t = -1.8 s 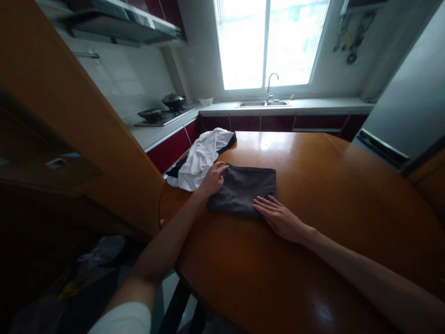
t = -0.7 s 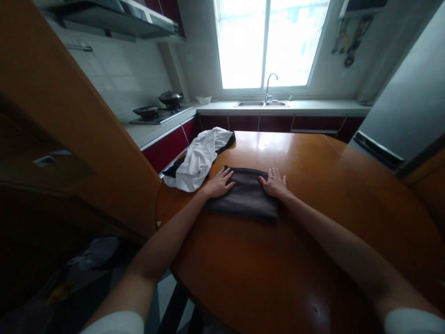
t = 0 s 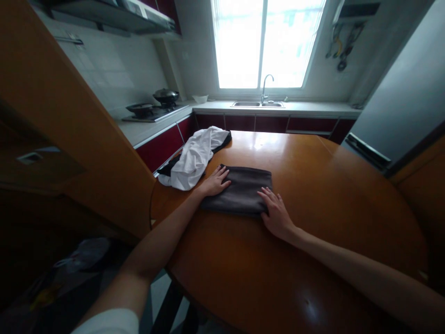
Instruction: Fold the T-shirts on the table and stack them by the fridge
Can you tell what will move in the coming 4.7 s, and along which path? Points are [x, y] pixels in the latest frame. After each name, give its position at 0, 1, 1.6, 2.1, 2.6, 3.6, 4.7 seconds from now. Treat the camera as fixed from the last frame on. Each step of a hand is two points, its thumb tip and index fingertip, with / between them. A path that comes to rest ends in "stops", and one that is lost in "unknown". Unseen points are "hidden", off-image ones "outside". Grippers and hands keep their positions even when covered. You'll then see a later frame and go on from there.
folded dark gray T-shirt: [239, 190] [239, 190] [239, 190] [239, 190] [243, 190] [285, 149] [310, 177]
left hand: [231, 182]/[229, 171] [231, 182]/[229, 171] [222, 171]/[224, 166] [247, 183]/[250, 180] [273, 184]/[262, 187] [270, 113]/[270, 116] [281, 175]/[275, 163]
right hand: [266, 212]/[256, 190] [261, 173]/[261, 163] [256, 179]/[260, 170] [274, 176]/[273, 180] [271, 174]/[268, 181] [290, 168]/[277, 171] unknown

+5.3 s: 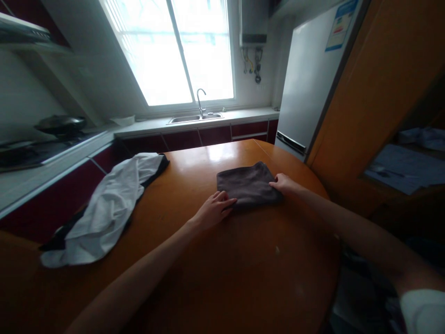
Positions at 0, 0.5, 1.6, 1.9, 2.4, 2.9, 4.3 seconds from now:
left hand: [231, 208]/[238, 200] [229, 208]/[235, 202] [235, 184]/[233, 176] [235, 205]/[238, 193] [225, 212]/[238, 202] [241, 180]/[239, 171] [239, 208]/[248, 195]
right hand: [268, 184]/[273, 182] [266, 183]/[271, 182] [252, 170]/[257, 164] [252, 170]/[257, 164] [252, 171]/[256, 165] [252, 171]/[255, 165] [270, 169]/[271, 170]

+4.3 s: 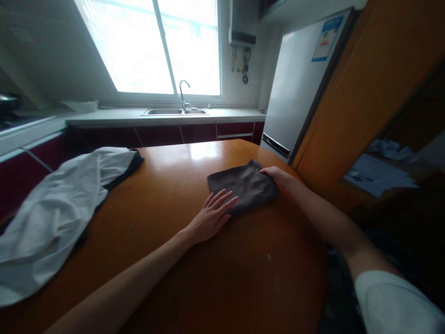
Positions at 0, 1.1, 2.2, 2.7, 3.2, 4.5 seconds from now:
folded dark gray T-shirt: [243, 186] [274, 172] [282, 172] [277, 176] stops
left hand: [228, 215]/[238, 199] [228, 214]/[234, 199] [231, 214]/[236, 200] [217, 201]/[222, 195] [194, 196]/[192, 189] [194, 197]/[194, 193]
right hand: [259, 172]/[260, 173] [277, 162]/[280, 159] [255, 168]/[258, 164] [236, 166]/[240, 161] [214, 188]/[218, 181] [216, 188]/[219, 181]

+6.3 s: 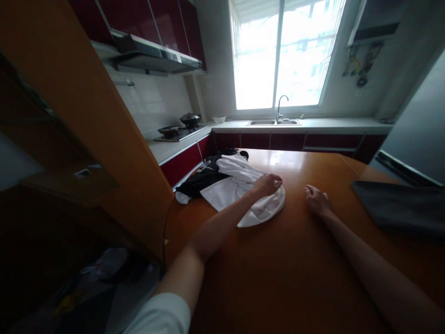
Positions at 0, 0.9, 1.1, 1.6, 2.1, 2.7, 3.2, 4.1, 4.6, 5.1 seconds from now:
white T-shirt: [243, 191] [280, 217] [280, 213] [282, 210] [284, 211] [283, 213] [283, 213] [286, 212] [289, 203] [287, 215]
left hand: [279, 182]/[280, 182] [292, 197]/[299, 194] [267, 180]/[265, 172] [254, 171]/[252, 167] [268, 172]/[268, 171] [271, 178]/[275, 172] [271, 189]/[273, 185] [271, 182]/[274, 181] [258, 156]/[256, 163] [249, 210]/[255, 202]
right hand: [306, 188]/[305, 186] [307, 187]/[307, 181] [304, 192]/[303, 185] [333, 181]/[329, 182] [329, 184]/[329, 174] [299, 194]/[294, 187] [308, 185]/[306, 190] [340, 180]/[334, 180] [341, 168]/[338, 174] [351, 214]/[344, 206]

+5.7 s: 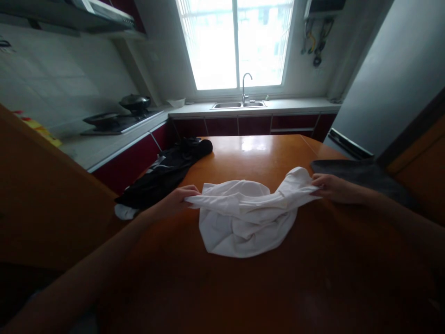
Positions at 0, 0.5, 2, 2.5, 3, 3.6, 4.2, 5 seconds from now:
white T-shirt: [249, 213] [257, 211] [248, 215] [250, 124] [246, 124] [246, 176] [247, 186] [247, 214]
left hand: [196, 204]/[201, 205] [247, 269]/[256, 259] [179, 215]/[182, 208] [180, 71]/[184, 74] [183, 124]/[182, 117] [176, 208]/[180, 203] [197, 235]/[203, 237] [202, 240]/[209, 237]
right hand: [308, 193]/[315, 198] [258, 159]/[254, 158] [335, 216]/[319, 206] unknown

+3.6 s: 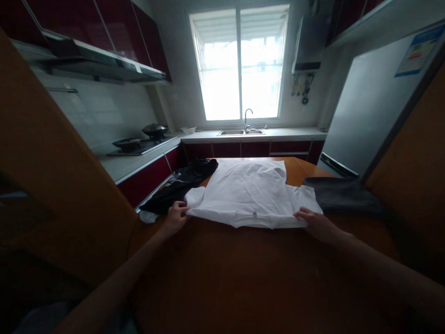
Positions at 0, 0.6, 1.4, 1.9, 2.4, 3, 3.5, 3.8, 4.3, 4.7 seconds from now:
white T-shirt: [249, 193] [250, 202] [250, 230] stops
black garment with white markings: [178, 186] [178, 186] [178, 186] [178, 186] [178, 186] [178, 186] [178, 183] [188, 177] [180, 183] [180, 183]
left hand: [191, 214]/[193, 211] [210, 233]/[214, 236] [215, 234]/[220, 234] [204, 234]/[208, 221] [200, 227]/[203, 214] [219, 185]/[220, 181] [213, 173]/[215, 170] [193, 162]/[192, 161] [215, 176]/[215, 174] [224, 174]/[221, 171]
right hand: [307, 226]/[294, 222] [307, 247]/[297, 249] [298, 244]/[291, 245] [318, 252]/[317, 239] [326, 235]/[323, 223] [289, 193]/[287, 186] [280, 181]/[283, 181] [279, 182]/[282, 181] [279, 178]/[284, 176] [273, 175]/[280, 171]

